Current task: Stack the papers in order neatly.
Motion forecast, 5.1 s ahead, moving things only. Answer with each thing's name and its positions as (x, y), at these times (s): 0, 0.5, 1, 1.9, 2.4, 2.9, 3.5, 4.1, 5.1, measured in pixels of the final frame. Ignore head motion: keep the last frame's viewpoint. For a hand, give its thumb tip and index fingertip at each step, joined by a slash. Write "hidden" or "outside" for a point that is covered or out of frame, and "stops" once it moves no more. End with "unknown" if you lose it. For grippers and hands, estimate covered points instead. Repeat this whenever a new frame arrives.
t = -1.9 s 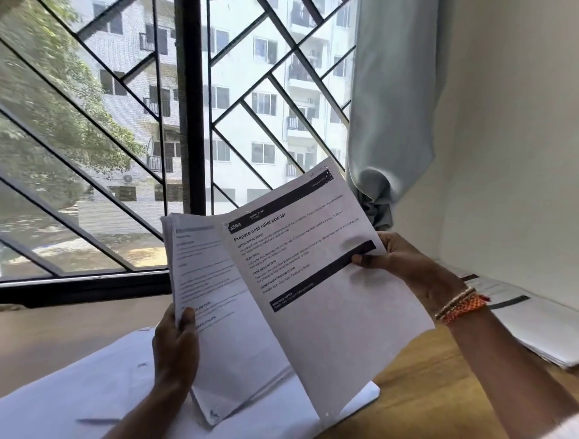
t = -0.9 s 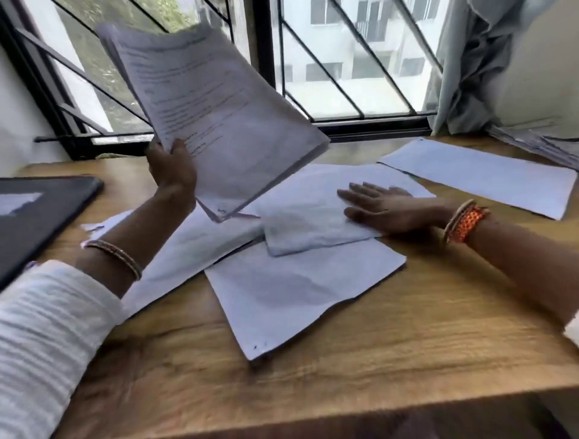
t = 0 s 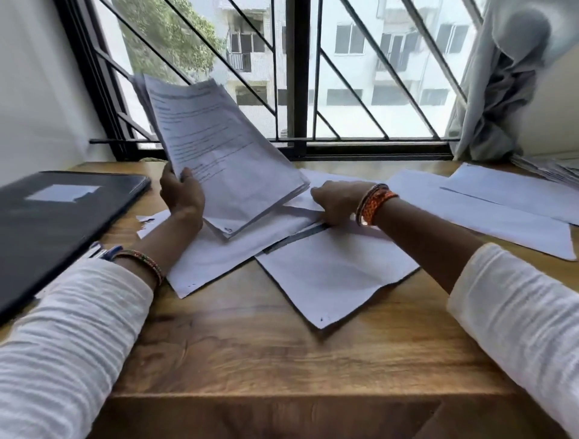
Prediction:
stack of printed papers: (222, 156) (218, 145) (225, 147) (270, 145) (279, 138) (272, 140) (272, 140) (263, 140) (238, 156)
sheet with grey header: (321, 192) (347, 129) (314, 141) (386, 56) (367, 145) (367, 144) (360, 131) (341, 97) hidden
left hand: (181, 170)/(175, 161) (191, 149)/(191, 145) (206, 148)/(210, 141) (228, 145)/(219, 146) (230, 140)/(223, 138) (229, 143)/(221, 140) (222, 147)/(220, 140) (218, 148)/(214, 141) (194, 155)/(183, 157)
right hand: (323, 211)/(323, 202) (368, 109)/(349, 101) (344, 122)/(336, 114) (405, 69)/(412, 40) (348, 79)/(331, 74) (337, 74)/(338, 68) (337, 57)/(338, 55) (307, 67)/(322, 55) (434, 177)/(405, 177)

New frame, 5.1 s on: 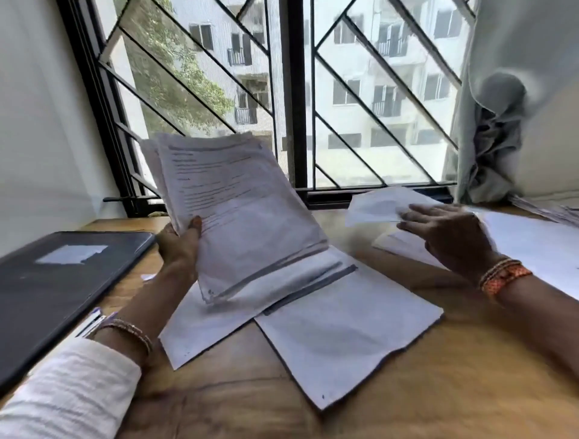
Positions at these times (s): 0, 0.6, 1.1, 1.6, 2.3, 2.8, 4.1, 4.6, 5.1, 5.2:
stack of printed papers: (240, 213) (189, 211) (185, 194) (201, 152) (242, 199) (232, 210) (245, 207) (244, 210) (233, 203) (235, 201)
sheet with grey header: (398, 210) (412, 244) stops
sheet with black bands: (231, 312) (229, 293) (271, 231) (298, 209) (345, 150) (413, 215) (489, 218) stops
sheet with black bands: (344, 326) (344, 326) (344, 326) (344, 326) (344, 326) (344, 326) (341, 246) (361, 225) (364, 236) (334, 283)
left hand: (197, 214)/(187, 216) (149, 230)/(137, 237) (153, 215)/(147, 219) (195, 201)/(197, 197) (197, 199)/(202, 199) (189, 213)/(185, 211) (203, 207)/(206, 207) (201, 208)/(204, 205) (206, 209)/(218, 204) (209, 210)/(223, 205)
right hand: (432, 228)/(404, 227) (276, 301)/(267, 265) (313, 211)/(310, 217) (335, 175)/(331, 182) (387, 152)/(378, 149) (429, 213)/(402, 211) (360, 230)/(358, 225) (392, 210)/(388, 205) (399, 244)/(387, 235) (368, 263)/(360, 251)

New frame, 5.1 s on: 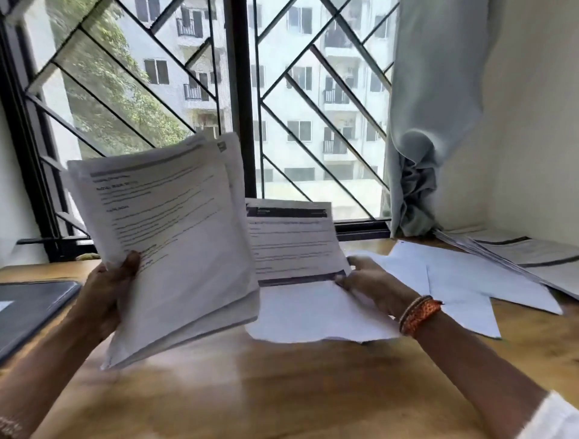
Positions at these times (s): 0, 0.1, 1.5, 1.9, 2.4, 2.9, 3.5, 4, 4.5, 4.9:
stack of printed papers: (172, 249) (173, 247) (193, 282) (189, 280) (60, 218) (160, 252) (184, 273) (176, 264) (184, 264) (155, 232)
sheet with grey header: (343, 295) (343, 295) (343, 295) (343, 295) (343, 295) (343, 295) (328, 259) (301, 238) (302, 240) (325, 224)
sheet with black bands: (403, 272) (403, 272) (315, 238) (319, 247) (259, 198) (210, 383) stops
sheet with black bands: (303, 281) (275, 331) hidden hidden (267, 418) stops
left hand: (140, 256)/(154, 251) (144, 258)/(159, 252) (155, 283)/(146, 287) (155, 274)/(151, 279) (46, 266)/(43, 270) (123, 275)/(118, 276) (133, 278)/(130, 273) (138, 273)/(138, 272) (141, 263)/(141, 258) (120, 245)/(130, 241)
right hand: (339, 283)/(329, 275) (311, 305)/(304, 292) (347, 241)/(341, 224) (351, 242)/(343, 224) (296, 217)/(284, 213) (198, 310)/(219, 317) (333, 258)/(333, 259) (332, 250)/(325, 228) (344, 238)/(335, 225) (339, 250)/(322, 234)

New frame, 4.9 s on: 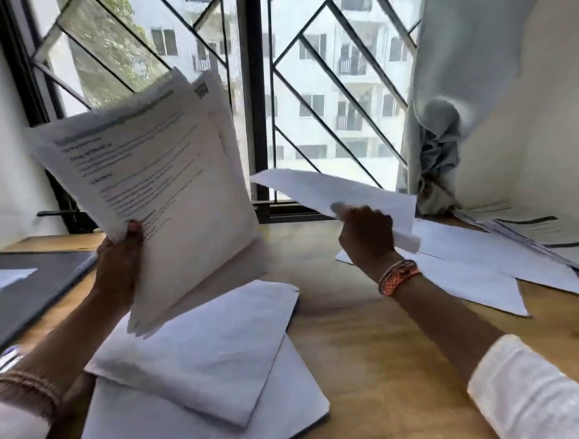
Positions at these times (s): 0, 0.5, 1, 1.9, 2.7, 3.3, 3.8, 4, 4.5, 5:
stack of printed papers: (167, 204) (227, 219) (273, 231) (280, 258) (269, 245) (270, 240) (231, 184) (231, 182) (268, 239) (266, 230)
sheet with black bands: (493, 253) (493, 253) (505, 252) (428, 229) (376, 318) (383, 312) (377, 147) (308, 249) (220, 260) (220, 260)
sheet with grey header: (461, 281) (461, 281) (461, 281) (461, 281) (461, 281) (461, 281) (461, 281) (461, 281) (397, 248) (416, 229)
sheet with grey header: (339, 197) (191, 287) stops
right hand: (353, 224)/(336, 208) (326, 280)/(325, 266) (431, 252)/(449, 230) (423, 227)/(427, 229) (384, 264)/(376, 253) (380, 258)/(371, 251) (424, 176)/(403, 150) (318, 239)/(302, 241) (401, 261)/(397, 231) (418, 216)/(407, 194)

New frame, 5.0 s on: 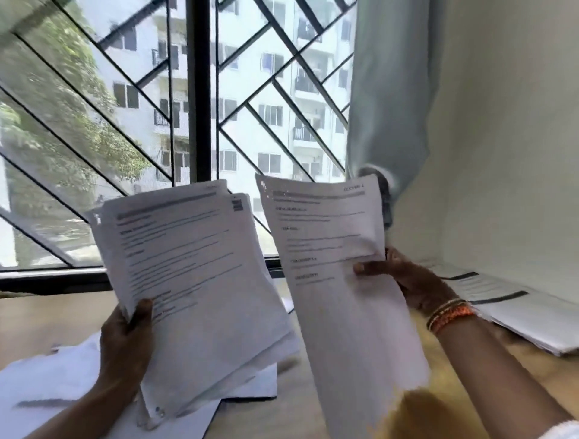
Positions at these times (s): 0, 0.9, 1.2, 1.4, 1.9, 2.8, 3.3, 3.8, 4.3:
stack of printed papers: (194, 294) (226, 302) (241, 295) (254, 303) (251, 312) (238, 276) (349, 205) (298, 205) (367, 158)
sheet with grey header: (344, 299) (389, 243) (357, 268) (358, 419) (284, 423) (288, 403) (268, 365) stops
left hand: (145, 299)/(150, 297) (169, 297)/(179, 303) (186, 286)/(199, 299) (206, 288)/(215, 299) (194, 305)/(204, 313) (185, 276)/(191, 281) (161, 251)/(189, 269) (226, 237)/(235, 242) (221, 220)/(225, 213)
right hand: (352, 278)/(341, 256) (411, 245)/(412, 237) (343, 260)/(344, 238) (302, 294)/(299, 288) (329, 251)/(311, 274) (289, 291)/(284, 270) (353, 246)/(355, 238) (325, 245)/(329, 235) (374, 200)/(375, 187)

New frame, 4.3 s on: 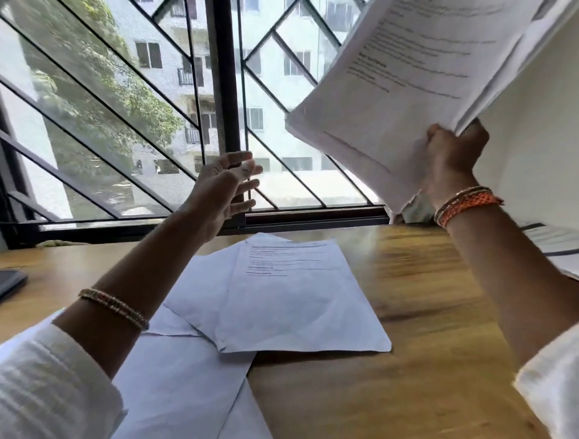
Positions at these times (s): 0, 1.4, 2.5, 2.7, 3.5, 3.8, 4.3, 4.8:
stack of printed papers: (425, 77) (292, 207) (289, 200) (286, 188) outside outside outside outside
left hand: (252, 161)/(257, 153) (270, 209)/(270, 197) (260, 197)/(261, 197) (261, 189)/(263, 187) (537, 237)/(525, 233) outside (571, 282)/outside (570, 269)/(576, 271)
right hand: (430, 133)/(433, 115) (329, 222)/(320, 204) (339, 214)/(334, 212) (346, 213)/(343, 205) outside outside outside outside

